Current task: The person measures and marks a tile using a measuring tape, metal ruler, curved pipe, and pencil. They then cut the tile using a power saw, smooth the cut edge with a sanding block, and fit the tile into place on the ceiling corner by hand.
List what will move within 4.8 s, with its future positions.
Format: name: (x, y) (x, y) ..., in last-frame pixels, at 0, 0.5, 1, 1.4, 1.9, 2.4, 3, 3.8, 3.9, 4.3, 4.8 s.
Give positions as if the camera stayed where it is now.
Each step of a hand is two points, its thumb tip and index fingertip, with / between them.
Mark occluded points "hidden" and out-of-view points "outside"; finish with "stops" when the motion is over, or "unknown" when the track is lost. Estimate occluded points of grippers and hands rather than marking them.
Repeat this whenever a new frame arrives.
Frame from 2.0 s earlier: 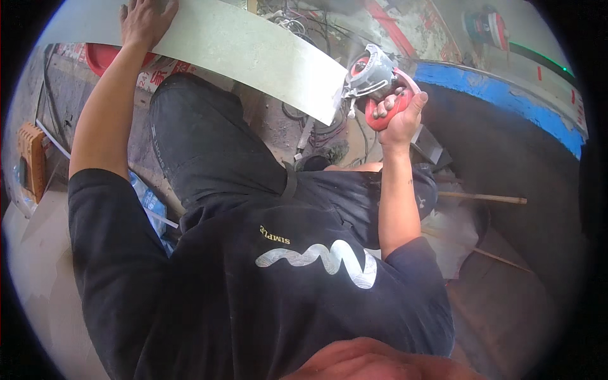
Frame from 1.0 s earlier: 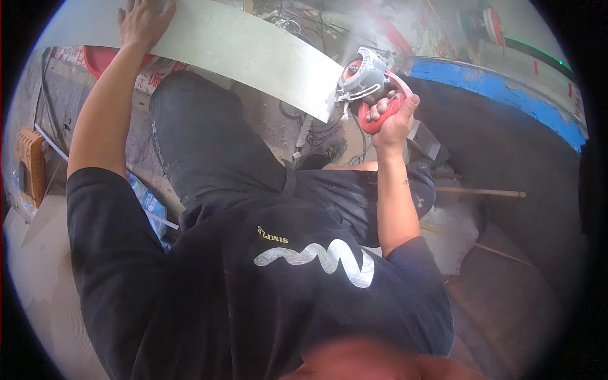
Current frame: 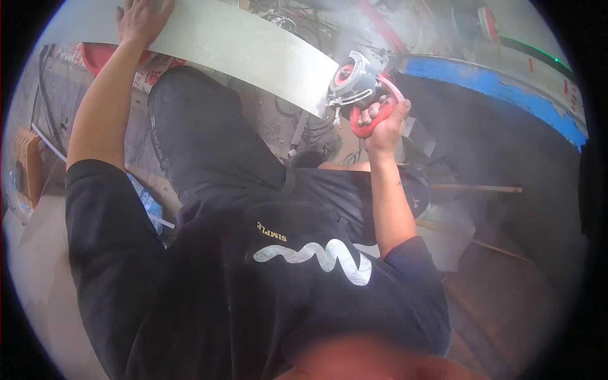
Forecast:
long pale tile strip: (192, 31) (188, 27) (183, 28) (181, 31) (180, 33) (177, 36) (175, 39) (175, 39) (174, 39) (178, 31) hidden
red-handled power saw: (360, 88) (361, 89) (359, 96) (356, 100) (355, 108) (353, 115) (351, 120) (349, 125) (347, 125) (344, 130) (335, 133)
left hand: outside (165, 1)/outside (156, 2)/outside (156, 4)/outside (153, 4)/outside (147, 7)/outside (145, 13)/outside (143, 11)/outside (140, 13)/(124, 1) (145, 14)/outside unknown
right hand: (410, 102)/(384, 86) (409, 103)/(385, 86) (409, 116)/(385, 95) (409, 123)/(383, 100) (407, 133)/(381, 117) (408, 142)/(379, 127) (405, 147)/(376, 133) (400, 152)/(375, 128) (399, 152)/(375, 129) (396, 161)/(367, 141) (384, 159)/(358, 141)

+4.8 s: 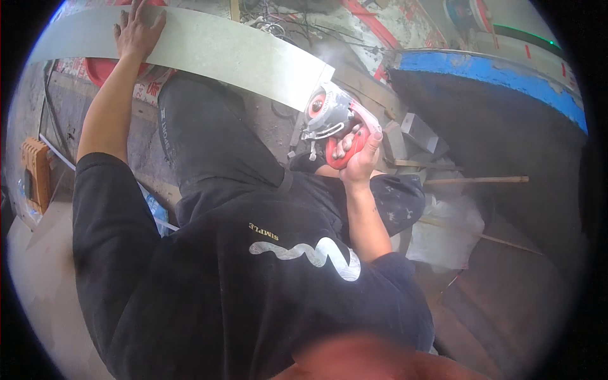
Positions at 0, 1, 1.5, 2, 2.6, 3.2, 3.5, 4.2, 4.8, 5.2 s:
long pale tile strip: hidden hidden (189, 33) (191, 35) (191, 36) (191, 37) (198, 38) (179, 47) (156, 25) (158, 54)
red-handled power saw: (334, 117) (355, 62) (351, 88) (357, 90) (353, 95) (405, 90) (374, 106) (375, 75) stops
blue sanding block: hidden hidden hidden hidden hidden hidden hidden hidden (374, 232) (363, 253)
right hand: (384, 134)/(356, 124) (391, 92)/(366, 80) (383, 121)/(356, 117) (386, 113)/(360, 110) (381, 111)/(356, 109) (404, 108)/(392, 105) (376, 124)/(371, 123) (380, 189)/(379, 190) (288, 186)/(286, 189) (355, 238)/(360, 244)

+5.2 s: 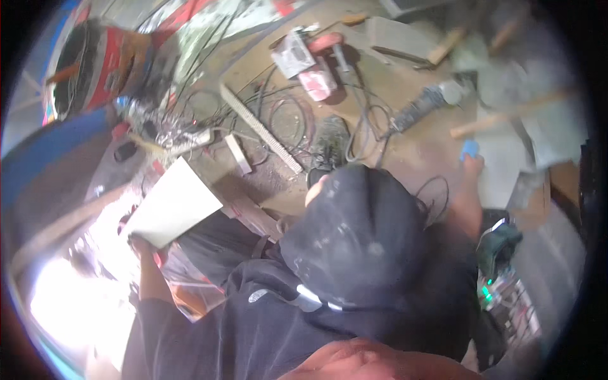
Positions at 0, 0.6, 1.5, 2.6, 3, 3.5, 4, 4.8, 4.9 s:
long pale tile strip: (166, 211) (157, 231) hidden (150, 227) (145, 231) (146, 230) (147, 228) (151, 230) (149, 235)
blue sanding block: (469, 149) (413, 72) (170, 155) (185, 144) (235, 133) (182, 138) (204, 180) (160, 252) (163, 249)
right hand: (451, 135)/(462, 136) (415, 85)/(417, 71) (192, 165)/(176, 141) (201, 154)/(184, 130) (237, 148)/(237, 119) (186, 150)/(201, 118) (200, 176)/(211, 147) (180, 251)/(176, 217) (185, 251)/(184, 221)

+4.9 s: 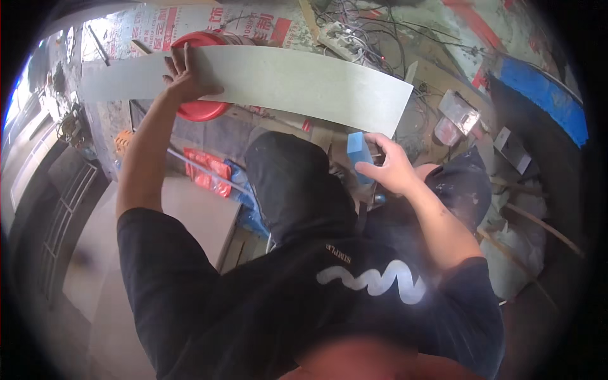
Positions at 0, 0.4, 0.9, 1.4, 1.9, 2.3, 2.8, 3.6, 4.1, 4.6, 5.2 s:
long pale tile strip: (242, 76) (238, 80) (235, 73) (250, 62) (235, 62) (235, 73) (246, 95) (251, 91) (266, 98) (264, 96) (257, 100)
blue sanding block: (360, 155) (335, 181) (262, 180) (249, 164) (243, 160) (243, 158) (256, 158) (246, 149) (398, 166) (355, 150) (174, 135)
left hand: (220, 90)/(187, 44) (222, 97)/(192, 53) (191, 82)/(189, 46) (186, 76)/(190, 45) (185, 74)/(182, 44) (189, 80)/(189, 53) (216, 75)/(202, 70) (209, 96)/(178, 64) (210, 106)/(181, 65) (209, 102)/(199, 77) (233, 110)/(228, 90)
right hand: (357, 166)/(363, 140) (329, 180)/(337, 177) (274, 179)/(264, 177) (255, 163)/(249, 161) (251, 159)/(245, 158) (249, 157)/(243, 156) (265, 158)/(255, 158) (246, 150)/(254, 149) (386, 159)/(373, 159) (369, 156)/(361, 157) (173, 129)/(180, 130)

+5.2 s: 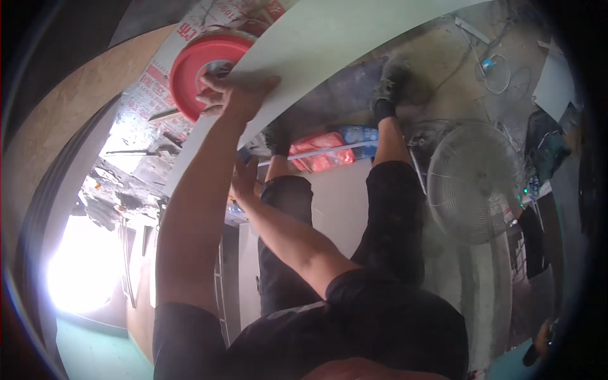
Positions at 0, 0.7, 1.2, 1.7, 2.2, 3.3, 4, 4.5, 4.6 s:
long pale tile strip: (280, 57) (276, 95) (229, 111) (228, 128) (207, 153) (251, 109) (205, 157) (219, 145) (221, 138)
blue sanding block: (243, 155) (225, 180) (330, 119) (234, 163) (218, 179) (284, 135) hidden hidden hidden
left hand: (269, 85)/(247, 76) (269, 71)/(230, 72) (154, 189)/(153, 188) (164, 198)/(172, 196) (165, 198)/(174, 194) (192, 197)/(198, 199) (187, 207)/(194, 197) (201, 185)/(211, 168) (201, 180)/(209, 163)
right hand: (236, 151)/(245, 146) (210, 180)/(224, 175) (316, 122)/(322, 119) (226, 166)/(236, 160) (211, 183)/(222, 178) (289, 154)/(302, 146) (228, 100)/(213, 79) (227, 101)/(226, 83) (213, 112)/(223, 91)

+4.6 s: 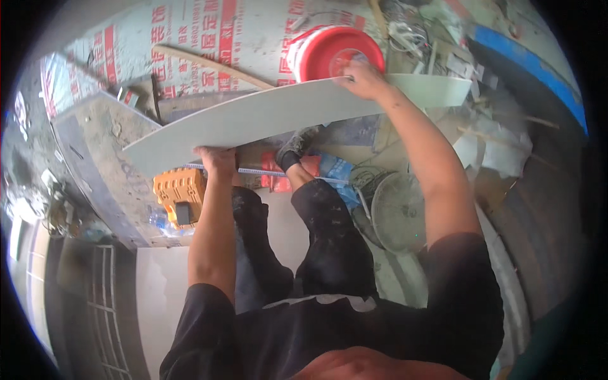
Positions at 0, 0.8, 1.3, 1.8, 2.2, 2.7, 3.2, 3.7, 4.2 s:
long pale tile strip: (290, 107) outside hidden hidden hidden hidden hidden hidden hidden
right hand: (336, 83)/(345, 77) (451, 279)/(453, 270) (531, 253)/(534, 246) (564, 192)/(567, 188) unknown

